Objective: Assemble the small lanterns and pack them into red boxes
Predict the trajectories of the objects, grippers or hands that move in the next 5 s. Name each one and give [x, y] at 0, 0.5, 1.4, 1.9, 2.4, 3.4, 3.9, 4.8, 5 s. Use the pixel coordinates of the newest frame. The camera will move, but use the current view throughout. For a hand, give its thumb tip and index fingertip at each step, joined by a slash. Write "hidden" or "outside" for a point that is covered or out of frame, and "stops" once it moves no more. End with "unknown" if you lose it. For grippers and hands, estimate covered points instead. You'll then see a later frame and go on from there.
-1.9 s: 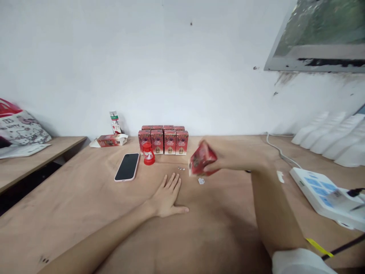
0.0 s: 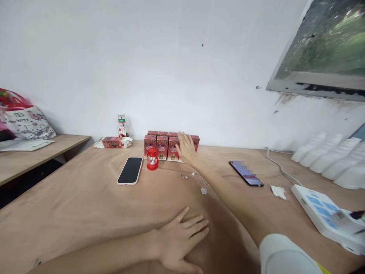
small red lantern: [152, 159] [152, 159] [169, 186] [162, 174] [171, 184] [176, 190] [175, 189] [167, 179] [171, 180]
silver button battery: [182, 176] [182, 176] [182, 176] hidden hidden [181, 192] [180, 191] hidden hidden
silver button battery: [184, 177] [184, 177] [184, 177] hidden hidden hidden hidden hidden [177, 195]
left hand: outside/[214, 230] outside/[213, 230] [172, 178]/[175, 179] [171, 175]/[167, 171] [178, 189]/[176, 177] [173, 195]/[178, 182] [175, 194]/[178, 181] [172, 185]/[169, 173] [171, 188]/[172, 174]
right hand: [177, 146]/[176, 136] [151, 157]/[153, 143] [176, 202]/[174, 195] [176, 185]/[176, 175] [184, 190]/[177, 191] [185, 194]/[181, 197] [185, 193]/[179, 194] [178, 193]/[173, 193] [181, 195]/[177, 198]

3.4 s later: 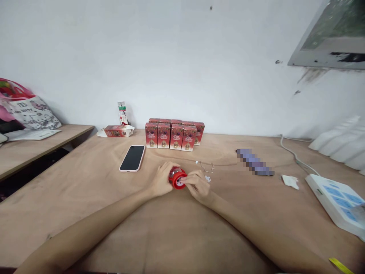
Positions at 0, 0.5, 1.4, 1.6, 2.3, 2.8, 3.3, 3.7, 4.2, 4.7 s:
small red lantern: [177, 177] [177, 177] [168, 167] [172, 167] [176, 173] [165, 159] [175, 169] [177, 177] [179, 177] [177, 174]
silver button battery: hidden hidden hidden [176, 183] [183, 173] hidden hidden hidden hidden hidden
silver button battery: hidden hidden hidden hidden hidden hidden [190, 169] [185, 177] [183, 175] [183, 171]
left hand: [174, 182]/[179, 170] [175, 181]/[179, 169] [173, 173]/[170, 161] [172, 176]/[173, 162] [173, 180]/[177, 165] [167, 166]/[163, 153] [172, 177]/[177, 162] [172, 183]/[182, 171] [174, 182]/[181, 170] [172, 178]/[178, 166]
right hand: [185, 181]/[181, 184] [186, 180]/[179, 181] [179, 180]/[174, 180] [181, 182]/[177, 185] [189, 176]/[185, 176] [192, 183]/[184, 177] [192, 172]/[191, 171] [189, 179]/[187, 180] [186, 175]/[186, 177] [188, 176]/[180, 171]

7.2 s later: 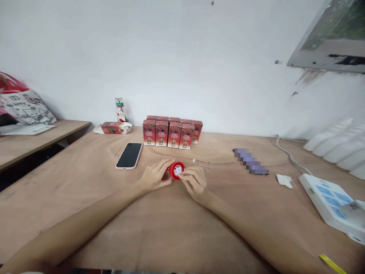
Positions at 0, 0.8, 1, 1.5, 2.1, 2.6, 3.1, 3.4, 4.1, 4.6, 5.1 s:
small white plastic tab: [194, 161] [194, 161] [194, 161] [194, 161] [194, 161] [194, 161] [191, 163] [189, 165] [184, 169] stops
right hand: [183, 176]/[179, 178] [181, 179]/[176, 171] [178, 178]/[179, 169] [179, 176]/[181, 170] [179, 174]/[182, 169] [192, 164]/[190, 159] [194, 162]/[193, 164] [194, 161]/[193, 164] [187, 171]/[183, 171] stops

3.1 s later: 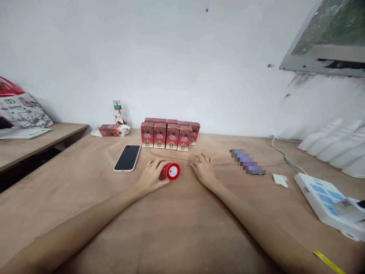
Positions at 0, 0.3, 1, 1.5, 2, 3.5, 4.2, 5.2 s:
small red lantern: [171, 172] [171, 172] [172, 170] [172, 172] [172, 173] [172, 174] [171, 170] [163, 166]
thin wire lantern handle: [203, 166] [203, 166] [203, 166] [203, 166] [203, 166] [203, 166] hidden [191, 171]
small white plastic tab: [189, 164] [187, 166] [182, 170] [185, 171] [182, 171] hidden hidden hidden
right hand: [193, 164]/[191, 165] [192, 163]/[192, 166] [186, 172]/[181, 172] [188, 172]/[181, 171] [186, 173]/[183, 171] [190, 172]/[188, 179] [187, 167]/[187, 166] [191, 164]/[186, 161]

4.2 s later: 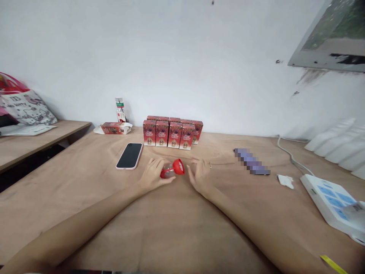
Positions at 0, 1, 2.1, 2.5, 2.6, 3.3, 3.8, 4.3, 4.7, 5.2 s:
small red lantern: [172, 169] [165, 165] [173, 165] [171, 166] [172, 165] [171, 164] [174, 166] [171, 163] [171, 164] [172, 166]
thin wire lantern handle: hidden [193, 170] hidden hidden hidden hidden hidden [190, 164] [186, 166] [186, 168]
left hand: [173, 177]/[169, 165] [167, 171]/[167, 158] [170, 161]/[167, 161] [168, 160]/[169, 161] [168, 160]/[169, 161] [169, 162]/[166, 161] [169, 164]/[165, 163] [164, 161]/[166, 160] [164, 163]/[166, 160] [164, 168]/[164, 163]
right hand: [189, 166]/[189, 164] [193, 163]/[188, 160] [183, 175]/[187, 162] [182, 176]/[186, 162] [183, 176]/[186, 161] [184, 175]/[184, 158] [183, 175]/[182, 161] [183, 172]/[182, 163] [186, 168]/[181, 161] [185, 167]/[187, 161]

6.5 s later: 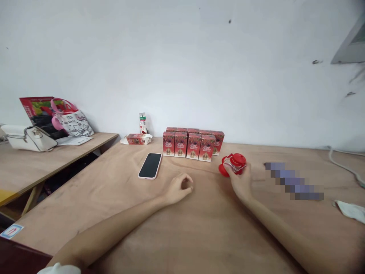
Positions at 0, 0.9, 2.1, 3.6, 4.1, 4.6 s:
small red lantern: [233, 165] [240, 168] stops
red box with open white flaps: [136, 139] [136, 138] [212, 136] [213, 131] [211, 133] [217, 141]
left hand: [191, 189]/[192, 184] [150, 145]/[152, 140] [212, 140]/[214, 127] [214, 138]/[206, 122] [211, 138]/[206, 128] [209, 145]/[208, 134]
right hand: [224, 166]/[233, 161] [197, 199]/[190, 197] [208, 132]/[208, 130] [216, 133]/[208, 122] [215, 129]/[213, 114] [216, 135]/[212, 131]

